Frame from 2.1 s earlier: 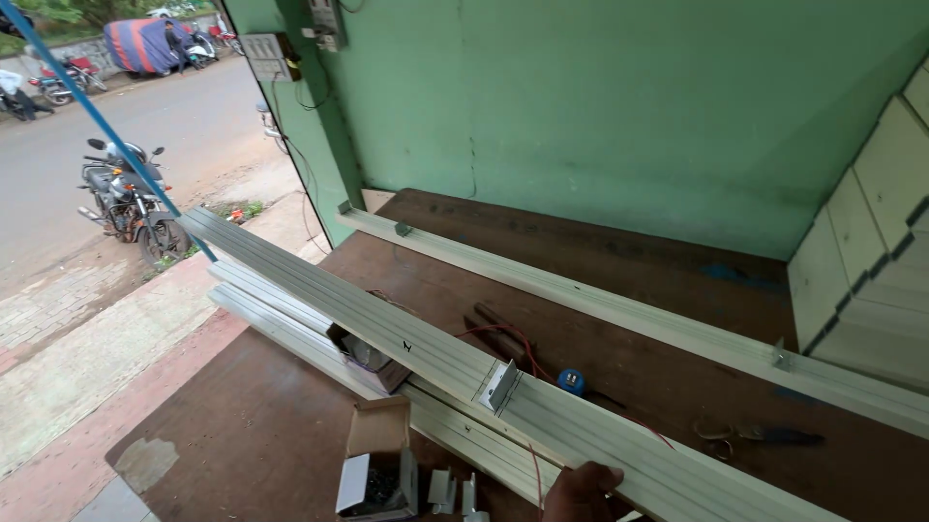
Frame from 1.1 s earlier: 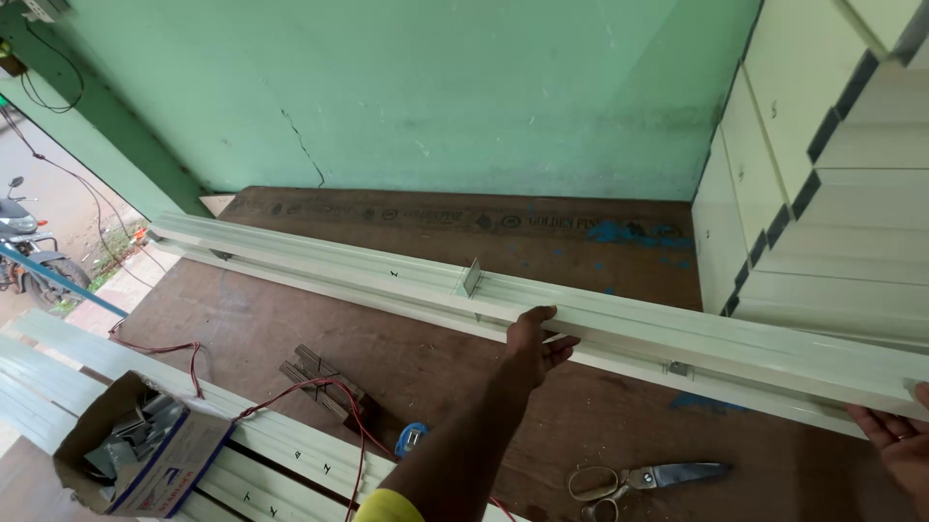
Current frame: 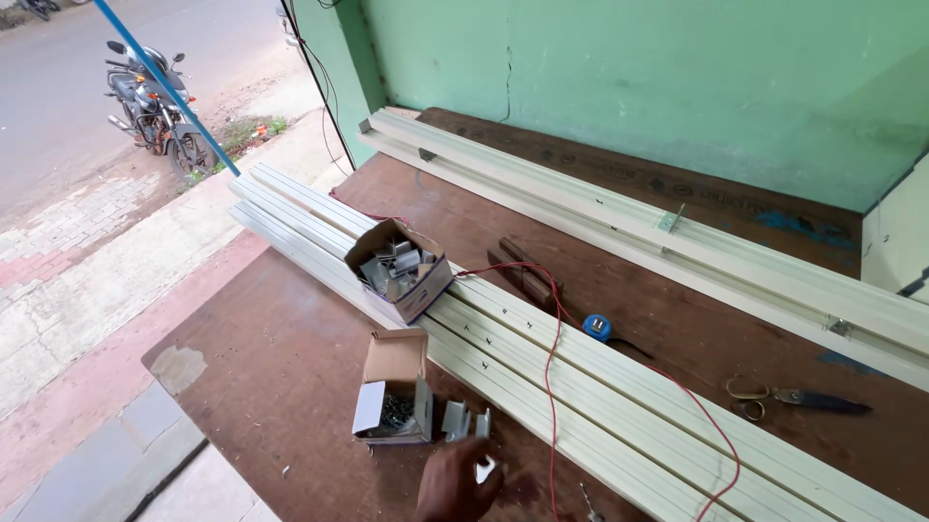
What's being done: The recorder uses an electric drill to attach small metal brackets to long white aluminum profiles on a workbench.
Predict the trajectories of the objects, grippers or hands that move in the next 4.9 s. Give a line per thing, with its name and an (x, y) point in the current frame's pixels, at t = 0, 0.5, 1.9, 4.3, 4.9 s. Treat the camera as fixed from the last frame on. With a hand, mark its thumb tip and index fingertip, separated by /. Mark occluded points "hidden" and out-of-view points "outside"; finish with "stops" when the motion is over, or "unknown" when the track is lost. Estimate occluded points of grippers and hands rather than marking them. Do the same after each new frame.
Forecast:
long white grooved aluminum profile: (508, 389) (508, 389) (578, 418) (341, 407) outside
green electric drill: hidden hidden outside hidden (726, 424)
pink cardboard box of metal brackets: (398, 270) (385, 234) (365, 235) stops
left hand: (499, 463)/(492, 455) (416, 285)/(371, 255) (382, 321)/(416, 292) (416, 502)/(439, 467) unknown

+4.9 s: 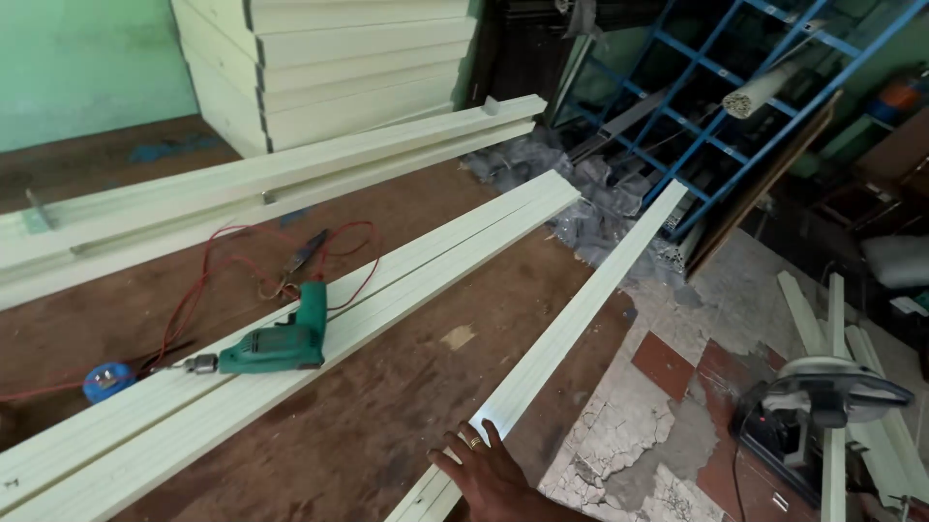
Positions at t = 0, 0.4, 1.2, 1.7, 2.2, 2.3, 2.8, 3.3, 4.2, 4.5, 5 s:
long white grooved aluminum profile: (530, 370) (456, 473) outside outside outside outside outside outside stops
small metal angle bracket: (233, 509) (233, 509) (233, 509) (233, 509) (233, 509) (233, 509) (233, 509) (232, 520) outside outside outside
right hand: (451, 511)/(437, 455) (523, 436)/(484, 405) outside outside outside outside outside outside/(216, 510) outside outside outside

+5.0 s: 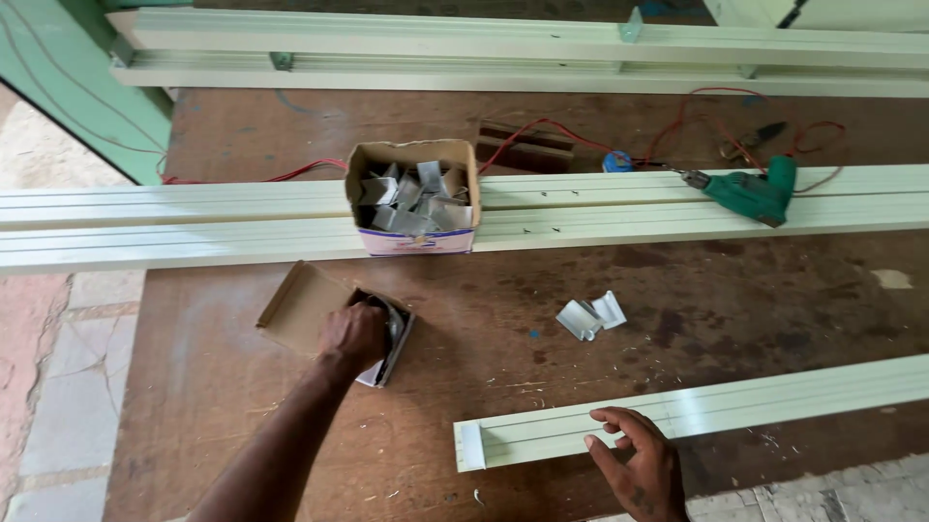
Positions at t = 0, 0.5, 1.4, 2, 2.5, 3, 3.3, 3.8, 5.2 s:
green electric drill: (750, 194) (750, 194) (724, 191) (725, 352) (650, 452) (647, 462) (647, 467) (623, 451) (640, 456)
small metal screw: hidden hidden (472, 313) (504, 381) (522, 377) (520, 390) (522, 409) (499, 357) (514, 336)
left hand: (375, 332)/(378, 334) (365, 328)/(372, 321) (470, 323)/(466, 317) (493, 377)/(499, 368) (517, 378)/(513, 366) (513, 385)/(510, 372) (520, 402)/(517, 385) (554, 410)/(563, 390) (482, 470)/(470, 421)
right hand: (593, 436)/(598, 416) (730, 364)/(736, 346) (720, 221)/(711, 170) (697, 392)/(694, 315) (624, 464)/(607, 407) (626, 479)/(605, 413) (623, 479)/(604, 423) (598, 491)/(589, 401) (640, 505)/(637, 421)

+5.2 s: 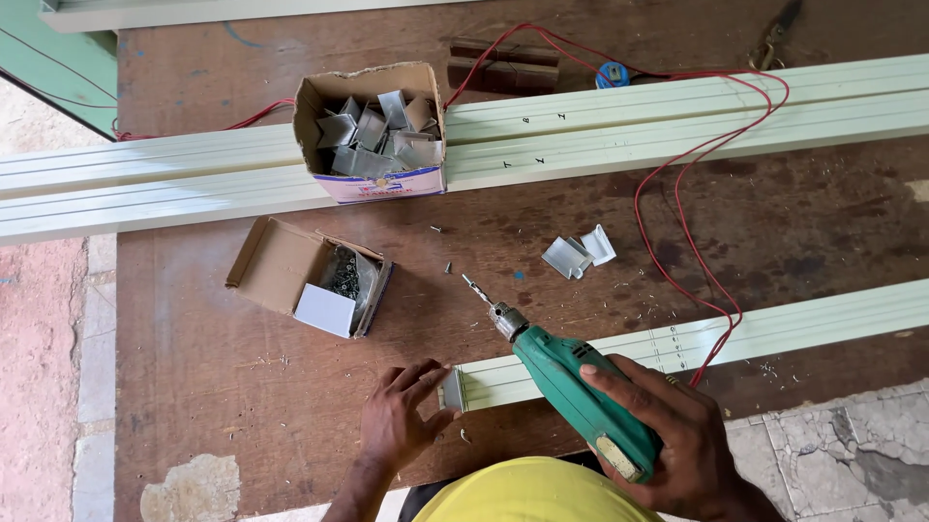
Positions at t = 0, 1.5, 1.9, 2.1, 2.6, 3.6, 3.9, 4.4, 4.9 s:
green electric drill: (588, 402) (567, 406) (531, 428) (532, 419) (502, 407) (511, 382) (479, 387) (631, 418) (590, 440)
small metal screw: (467, 280) (452, 306) (466, 389) (469, 385) (457, 383) hidden hidden (465, 374) (465, 374)
small metal screw: (449, 267) (449, 267) (449, 267) (449, 267) (449, 267) (449, 267) (449, 267) (449, 267) (446, 297)
left hand: (458, 413)/(446, 366) (455, 416)/(444, 365) (456, 416)/(447, 368) (458, 419)/(449, 369) (452, 419)/(445, 373) (444, 413)/(440, 370) (448, 417)/(443, 371) (443, 289)/(433, 283) (459, 267)/(452, 263)
right hand: (599, 447)/(593, 364) (586, 456)/(568, 369) (570, 472)/(511, 398) (569, 463)/(513, 388) (543, 456)/(477, 374) (534, 408)/(482, 378) (501, 434)/(458, 365) (654, 466)/(636, 379) (611, 486)/(591, 398)

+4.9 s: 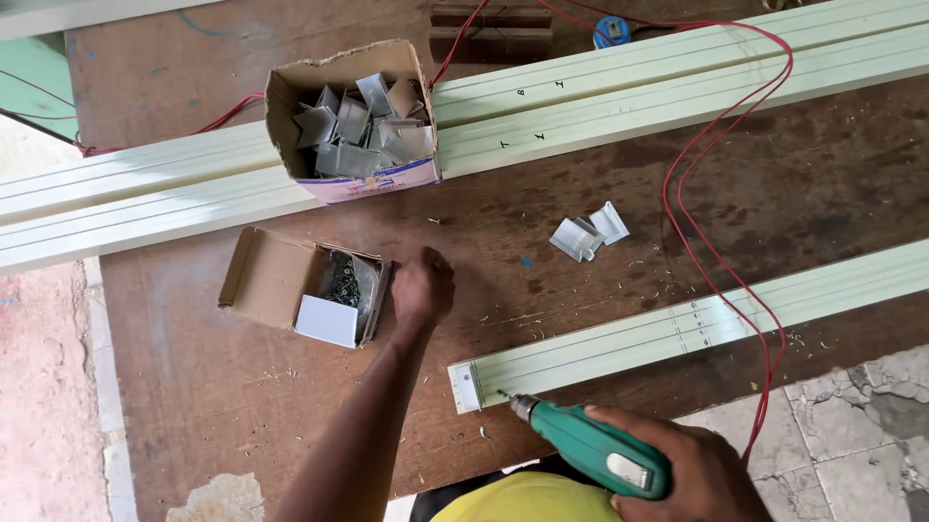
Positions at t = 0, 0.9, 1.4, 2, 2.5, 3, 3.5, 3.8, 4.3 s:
green electric drill: (599, 448) (590, 454) (581, 465) (579, 454) (561, 457) (550, 447) (542, 450) (543, 442) (550, 435)
small metal screw: (437, 303) (437, 377) (418, 387) (410, 386) (458, 411) (453, 412) (459, 407) (463, 406) (467, 405)
left hand: (449, 267)/(441, 263) (415, 373)/(429, 380) (403, 382)/(419, 390) (396, 385)/(407, 386) (469, 410)/(469, 409) (471, 406)/(476, 411) (464, 409)/(469, 411) stops
right hand: (624, 496)/(598, 403) (614, 496)/(598, 410) (620, 512)/(588, 429) (624, 480)/(601, 413) (572, 505)/(550, 411) (560, 496)/(536, 402) (551, 484)/(522, 414) (557, 480)/(527, 417) (575, 455)/(536, 416)

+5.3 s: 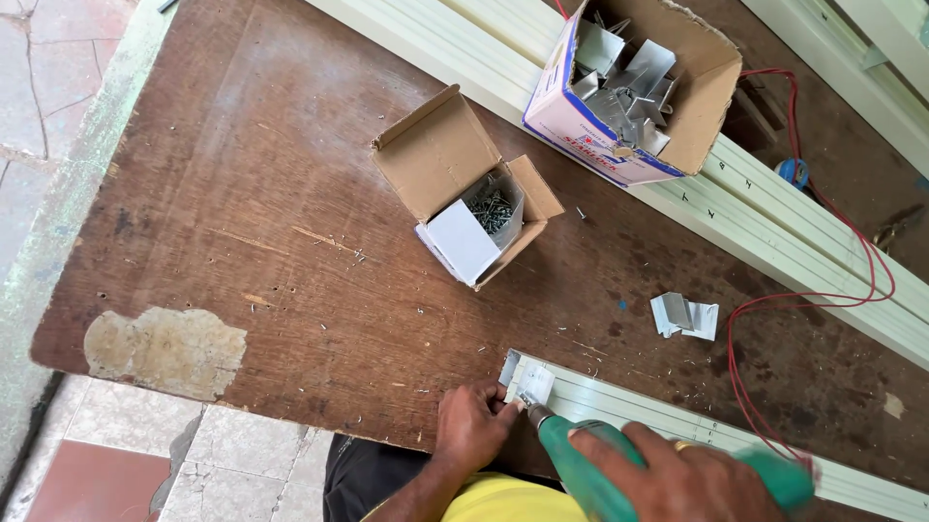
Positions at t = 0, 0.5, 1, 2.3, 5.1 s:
green electric drill: (610, 470) (611, 453) (685, 477) (653, 499) (605, 467)
small metal screw: (581, 213) (581, 213) hidden (599, 351) (541, 393)
left hand: (516, 407)/(509, 405) (518, 400)/(512, 397) (570, 264)/(589, 243) (581, 332)/(591, 344) (535, 404)/(523, 407)
right hand: (608, 494)/(583, 431) (612, 497)/(591, 420) outside/(711, 453) outside/(677, 477) (617, 496)/(603, 448)

